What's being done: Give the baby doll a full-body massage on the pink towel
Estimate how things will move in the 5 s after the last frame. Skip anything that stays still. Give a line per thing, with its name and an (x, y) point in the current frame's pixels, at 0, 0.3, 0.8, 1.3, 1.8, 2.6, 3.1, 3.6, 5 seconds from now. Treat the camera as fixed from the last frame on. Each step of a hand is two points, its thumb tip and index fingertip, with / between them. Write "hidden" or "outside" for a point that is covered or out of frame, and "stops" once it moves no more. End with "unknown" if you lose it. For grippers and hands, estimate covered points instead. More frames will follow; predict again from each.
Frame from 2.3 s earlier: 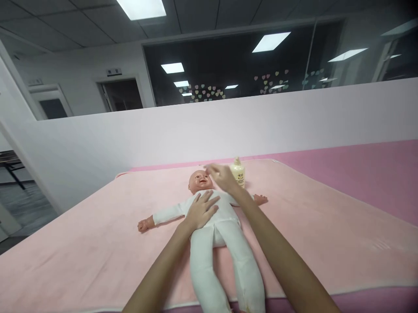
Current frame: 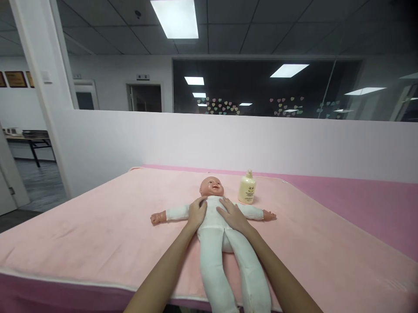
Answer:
left hand: (205, 203)/(209, 198) (216, 213)/(224, 212) (217, 209)/(214, 198) (202, 205)/(206, 199) (224, 218)/(234, 219) (211, 204)/(205, 197) (198, 201)/(187, 194) (183, 200)/(177, 199) (199, 202)/(199, 185)
right hand: (218, 208)/(218, 201) (228, 200)/(224, 204) (218, 208)/(213, 206) (215, 209)/(212, 202) (234, 206)/(227, 201) (218, 206)/(221, 198) (240, 205)/(248, 204) (257, 204)/(259, 210) (233, 206)/(230, 189)

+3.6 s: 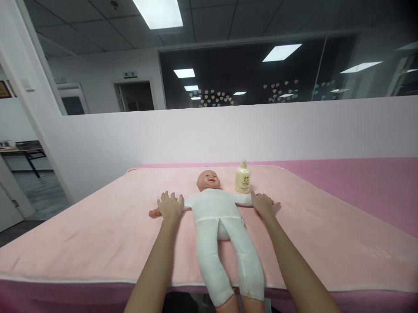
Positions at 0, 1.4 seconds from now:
left hand: (180, 196)/(175, 196) (195, 197)/(194, 180)
right hand: (253, 193)/(255, 198) (228, 198)/(224, 181)

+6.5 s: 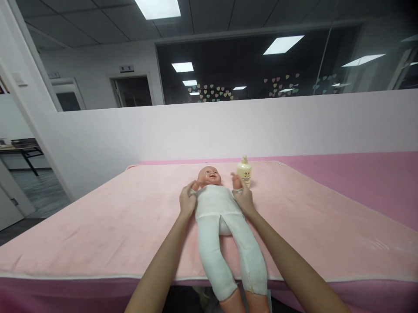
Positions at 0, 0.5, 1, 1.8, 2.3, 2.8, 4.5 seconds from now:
left hand: (192, 194)/(193, 182) (197, 199)/(205, 187) unknown
right hand: (236, 191)/(237, 177) (232, 198)/(223, 184) (234, 193)/(231, 182) (232, 199)/(220, 185) (233, 190)/(233, 178) unknown

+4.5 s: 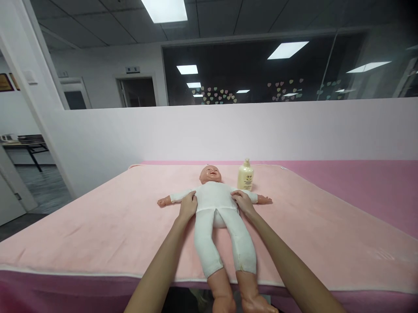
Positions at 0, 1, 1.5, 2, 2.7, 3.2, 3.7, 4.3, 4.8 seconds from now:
left hand: (195, 197)/(197, 192) (188, 187)/(184, 182) (195, 188)/(194, 181) (193, 191)/(192, 183) (194, 189)/(194, 195) (194, 194)/(195, 190) (193, 189)/(194, 196) (194, 196)/(195, 192) (195, 189)/(195, 195)
right hand: (234, 197)/(231, 196) (241, 188)/(243, 186) (232, 190)/(229, 190) (233, 192)/(231, 192) (231, 189)/(230, 193) (236, 195)/(233, 192) (231, 189)/(231, 194) (236, 197)/(235, 194) (231, 191)/(230, 192)

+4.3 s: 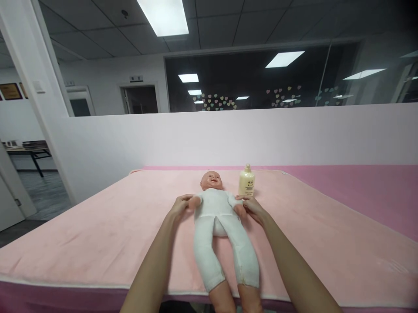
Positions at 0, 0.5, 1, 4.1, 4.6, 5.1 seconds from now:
right hand: (239, 203)/(237, 200) (233, 196)/(232, 198) (234, 200)/(233, 200) unknown

